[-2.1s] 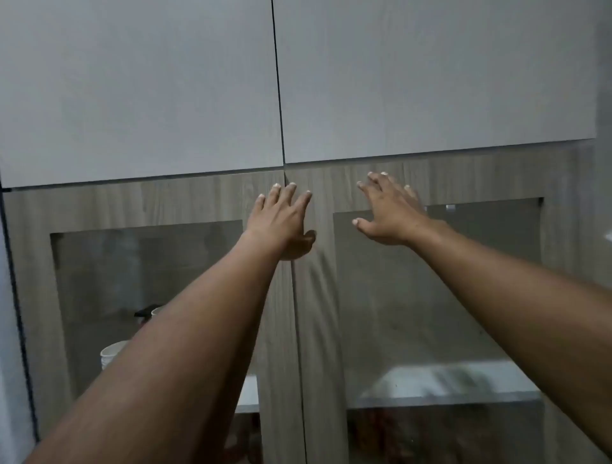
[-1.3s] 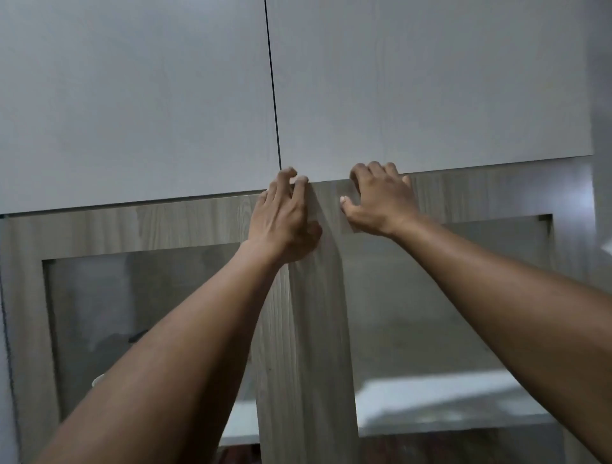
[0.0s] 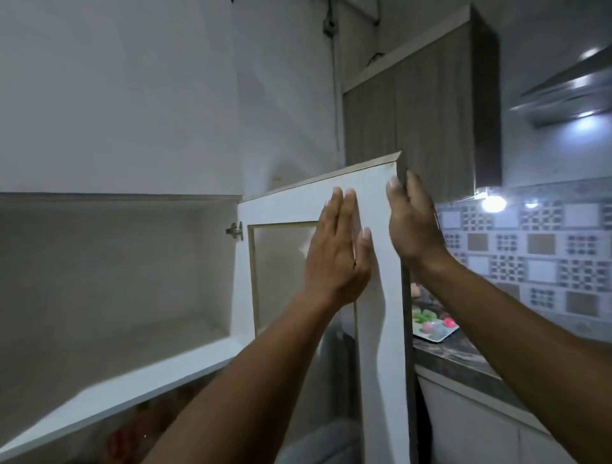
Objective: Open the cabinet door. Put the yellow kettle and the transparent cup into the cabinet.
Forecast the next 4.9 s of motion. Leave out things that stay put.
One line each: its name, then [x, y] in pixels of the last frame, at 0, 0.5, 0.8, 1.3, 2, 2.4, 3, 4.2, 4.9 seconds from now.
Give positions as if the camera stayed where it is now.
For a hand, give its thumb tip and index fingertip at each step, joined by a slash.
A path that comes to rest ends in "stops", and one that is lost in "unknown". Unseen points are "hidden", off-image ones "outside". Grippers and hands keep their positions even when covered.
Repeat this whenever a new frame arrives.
wood-framed glass cabinet door: [320, 335] [333, 317] [331, 306] [338, 345] hidden hidden hidden hidden hidden
left hand: [367, 227]/[348, 190] [401, 248]/[392, 214] [407, 248]/[396, 216] [385, 275]/[382, 243] outside unknown
right hand: [393, 175]/[388, 168] [421, 244]/[439, 213] [423, 254]/[439, 223] [400, 281]/[410, 244] outside unknown

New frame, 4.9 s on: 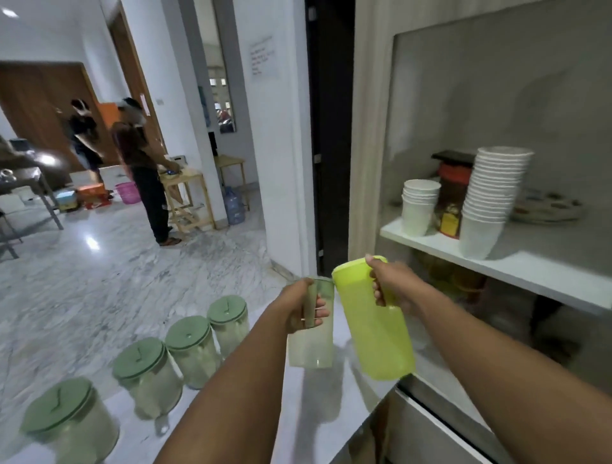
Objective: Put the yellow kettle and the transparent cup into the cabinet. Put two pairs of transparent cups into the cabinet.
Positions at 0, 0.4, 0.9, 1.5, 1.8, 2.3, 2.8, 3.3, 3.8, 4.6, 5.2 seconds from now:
yellow plastic kettle: [374, 319] outside hidden outside outside outside outside stops
transparent cup with green lid: [312, 323] [507, 386] hidden outside outside outside outside stops
transparent cup with green lid: [229, 325] [229, 325] [229, 325] [229, 325] [229, 325] [229, 325] [229, 325] [229, 325] [229, 325] [229, 325] [240, 332]
left hand: [315, 282]/[315, 297] [535, 303]/[549, 343] unknown
right hand: [365, 257]/[369, 276] outside unknown

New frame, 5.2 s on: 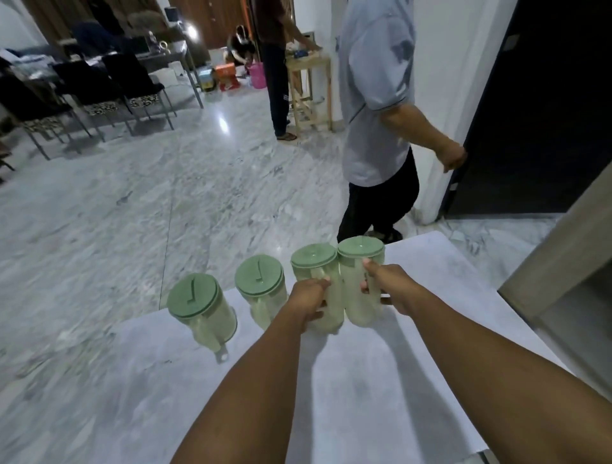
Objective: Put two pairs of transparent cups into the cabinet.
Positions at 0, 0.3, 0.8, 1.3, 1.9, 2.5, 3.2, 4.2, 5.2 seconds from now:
transparent cup with green lid: [361, 280] [429, 332] hidden hidden hidden hidden hidden hidden hidden
transparent cup with green lid: [318, 287] [360, 330] hidden hidden hidden hidden hidden hidden hidden
left hand: [331, 280]/[333, 287] [364, 296]/[373, 311] unknown
right hand: [363, 259]/[361, 278] [446, 288]/[444, 301] unknown

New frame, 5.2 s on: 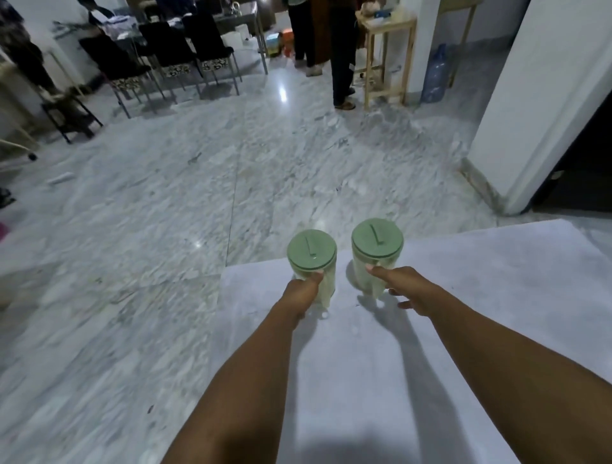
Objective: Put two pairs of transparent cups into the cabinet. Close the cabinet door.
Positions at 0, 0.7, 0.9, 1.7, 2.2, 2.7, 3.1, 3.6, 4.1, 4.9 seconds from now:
transparent cup with green lid: [376, 255] [415, 286] [556, 342] hidden hidden hidden hidden hidden hidden hidden
transparent cup with green lid: [313, 266] [336, 278] [397, 284] hidden hidden hidden hidden hidden hidden hidden
left hand: [322, 268]/[313, 285] [344, 245]/[348, 257] [432, 251]/[432, 271] unknown
right hand: [366, 265]/[380, 278] [436, 247]/[428, 264] outside/[599, 325] unknown

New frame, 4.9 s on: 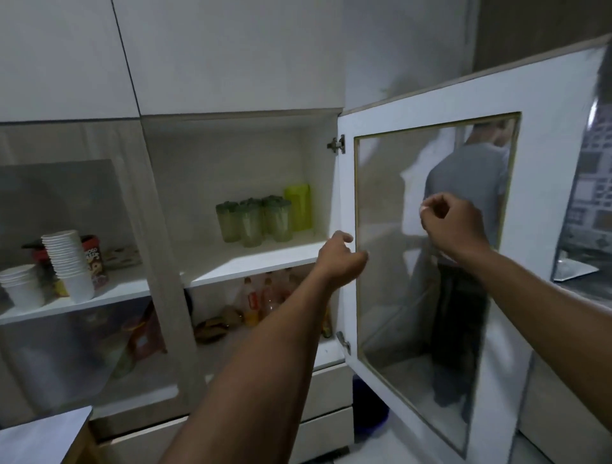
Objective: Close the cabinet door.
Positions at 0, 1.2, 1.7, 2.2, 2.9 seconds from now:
wood-framed glass cabinet door: [435, 268] [452, 267] [366, 277] [281, 252] [259, 236]
left hand: [366, 251]/[352, 241] [530, 254]/[488, 220] [360, 268]/[337, 251] [208, 256]/[192, 256] [189, 255]/[171, 219]
right hand: [423, 207]/[422, 210] [555, 170]/[509, 206] [365, 206]/[354, 208] [227, 240]/[226, 223] [204, 245]/[193, 216]

